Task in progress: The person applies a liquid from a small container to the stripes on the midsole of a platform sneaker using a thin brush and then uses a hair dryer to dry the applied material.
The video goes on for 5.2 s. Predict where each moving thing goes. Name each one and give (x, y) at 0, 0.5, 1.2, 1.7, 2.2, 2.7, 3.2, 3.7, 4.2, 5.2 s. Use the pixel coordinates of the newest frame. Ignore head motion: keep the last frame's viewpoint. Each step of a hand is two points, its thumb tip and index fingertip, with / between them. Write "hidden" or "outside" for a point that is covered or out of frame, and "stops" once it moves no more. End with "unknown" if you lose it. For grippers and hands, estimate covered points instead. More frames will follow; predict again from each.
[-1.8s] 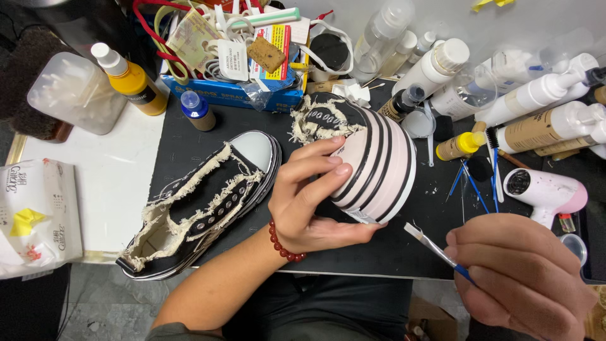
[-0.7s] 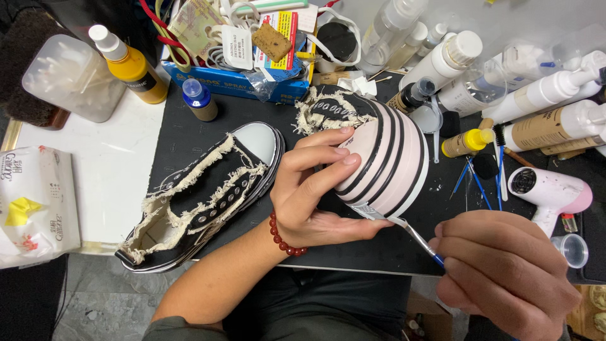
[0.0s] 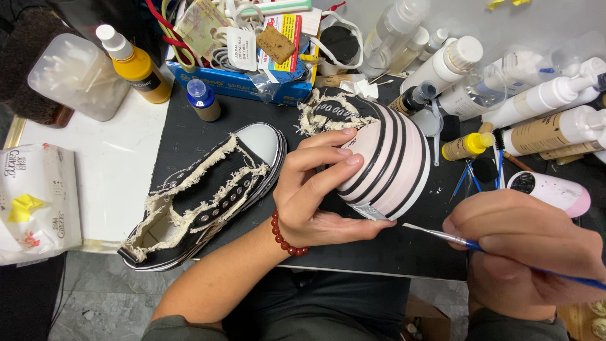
thin blue-handled paintbrush: (497, 252) (497, 236) (492, 247) (456, 276) (442, 285) (438, 288) (441, 288) (450, 292) (448, 285) (479, 272)
right hand: (486, 250)/(495, 237) (478, 241)/(487, 217) (476, 243)/(488, 225) (431, 279)/(455, 269) (412, 289)/(442, 279) (405, 291)/(432, 280) (411, 288)/(434, 282) (416, 290)/(439, 289) (416, 283)/(438, 281) (447, 262)/(472, 257)

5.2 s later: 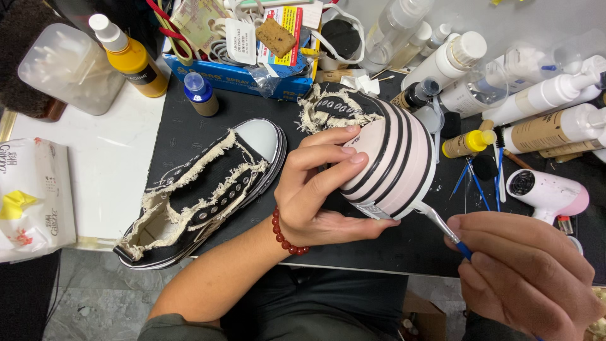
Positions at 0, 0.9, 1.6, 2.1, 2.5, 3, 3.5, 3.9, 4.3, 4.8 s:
thin blue-handled paintbrush: (481, 268) (504, 253) (519, 244) (517, 242) (542, 206) (545, 221) (552, 202) (551, 204) (555, 197) (559, 220)
left hand: (395, 218)/(363, 159) (395, 219)/(363, 162) (397, 218)/(364, 163) (398, 222)/(364, 165) (397, 226)/(365, 167) (395, 227)/(363, 172) (394, 231)/(363, 177) (395, 230)/(363, 177) (394, 228)/(362, 179) (394, 232)/(359, 180)
right hand: (448, 258)/(474, 252) (481, 250)/(504, 236) (512, 248)/(515, 223) (499, 240)/(517, 218) (534, 186)/(524, 185) (540, 203)/(527, 195) (535, 183)/(530, 179) (533, 188)/(532, 184) (537, 178)/(535, 176) (530, 203)/(525, 197)

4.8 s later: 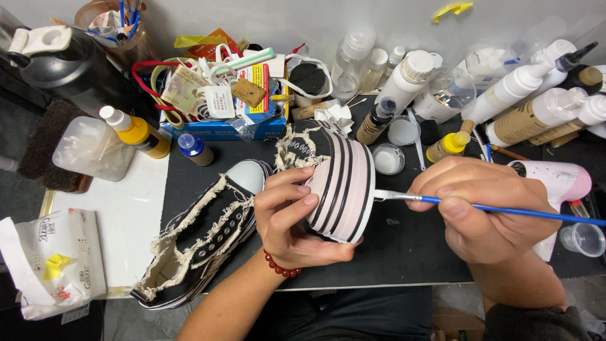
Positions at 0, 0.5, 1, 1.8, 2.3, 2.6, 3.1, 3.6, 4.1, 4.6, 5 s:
black platform sneaker with pink striped midsole: (329, 173) (330, 174) (330, 174) (329, 175) (327, 174) (327, 173) (327, 180) (344, 189) (343, 191) (345, 191) (345, 196)
thin blue-handled paintbrush: (472, 206) (473, 203) (465, 224) (424, 276) (402, 291) (406, 293) (516, 200) (455, 158) (439, 159) (427, 163) (420, 164)
left hand: (362, 240)/(312, 199) (364, 243)/(313, 199) (364, 242)/(315, 200) (364, 244)/(315, 200) (362, 247)/(312, 199) (362, 240)/(314, 198) (360, 233)/(307, 196) (370, 244)/(324, 210) (373, 253)/(322, 217) (373, 250)/(322, 219) (374, 257)/(322, 225)
right hand: (444, 194)/(444, 190) (446, 191)/(446, 188) (436, 207)/(430, 205) (406, 275)/(423, 266) (381, 291)/(394, 280) (384, 291)/(395, 282) (511, 192)/(502, 198) (433, 155)/(431, 152) (420, 158)/(420, 156) (412, 169)/(414, 155) (458, 231)/(452, 206)

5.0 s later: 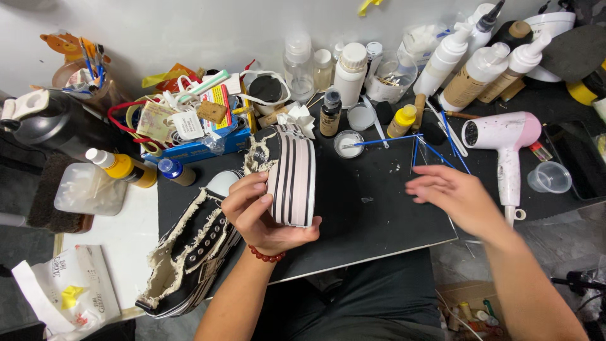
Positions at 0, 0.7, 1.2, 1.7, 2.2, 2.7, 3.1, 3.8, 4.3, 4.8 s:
black platform sneaker with pink striped midsole: (284, 170) (289, 201) (286, 204) (289, 201) (290, 204) (289, 203) (286, 205) stops
white and pink hair dryer: (505, 137) (533, 144) (427, 201) (424, 202) (413, 229) (416, 258) (432, 240) (437, 244) (418, 265) (426, 216)
left hand: (324, 219)/(266, 198) (334, 254)/(294, 249) (331, 253)/(288, 243) (332, 252)/(297, 244) (328, 259)/(298, 251) (323, 263)/(293, 252) (322, 264)/(291, 255) (319, 261)/(279, 256) (323, 263)/(287, 255) (321, 264)/(287, 257)
right hand: (420, 191)/(413, 170) (502, 203)/(532, 179) (429, 231)/(450, 211) (425, 233)/(450, 218) (413, 238)/(435, 219) (456, 212)/(460, 214) (466, 225)/(463, 231) (424, 233)/(438, 221) (415, 241)/(434, 218) (411, 230)/(442, 211)

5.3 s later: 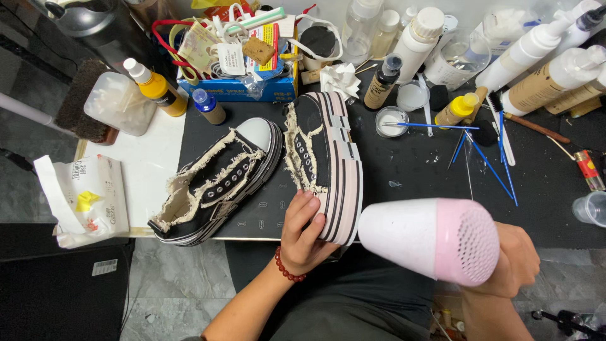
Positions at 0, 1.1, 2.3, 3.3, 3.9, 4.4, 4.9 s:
white and pink hair dryer: (433, 239) (424, 297) (408, 160) (441, 213) (417, 215) (420, 197) (427, 233)
left hand: (345, 233)/(322, 214) (348, 232)/(323, 216) (343, 233)/(338, 220) (338, 250)/(322, 214) (346, 218)/(336, 187) (341, 209)/(340, 197) (340, 215)/(338, 196)
right hand: (455, 228)/(471, 228) (427, 267)/(460, 270) (438, 178)/(453, 163) (451, 215)/(477, 204) (447, 207)/(465, 195) (452, 198)/(466, 188) (445, 218)/(459, 212)

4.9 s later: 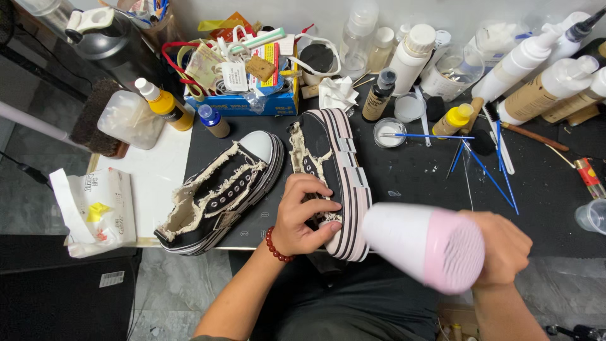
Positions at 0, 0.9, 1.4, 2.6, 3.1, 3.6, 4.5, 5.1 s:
black platform sneaker with pink striped midsole: (332, 180) (332, 180) (329, 183) (323, 178) (325, 178) (320, 180) (314, 178) (329, 177)
white and pink hair dryer: (425, 243) (420, 240) (429, 179) (403, 215) (405, 296) (386, 317) (364, 310) (394, 319)
left hand: (338, 225)/(336, 207) (336, 219)/(330, 196) (325, 210)/(319, 195) (321, 197)/(313, 196) (321, 200)/(315, 198) (314, 191)/(310, 189) (301, 190)/(301, 184) (324, 248)/(330, 220)
right hand: (443, 228)/(457, 223) (439, 223)/(461, 213) (447, 189)/(458, 175) (424, 211)/(437, 199) (428, 290)/(440, 278) (414, 303)/(425, 299) (401, 298)/(397, 288) (405, 293)/(418, 287)

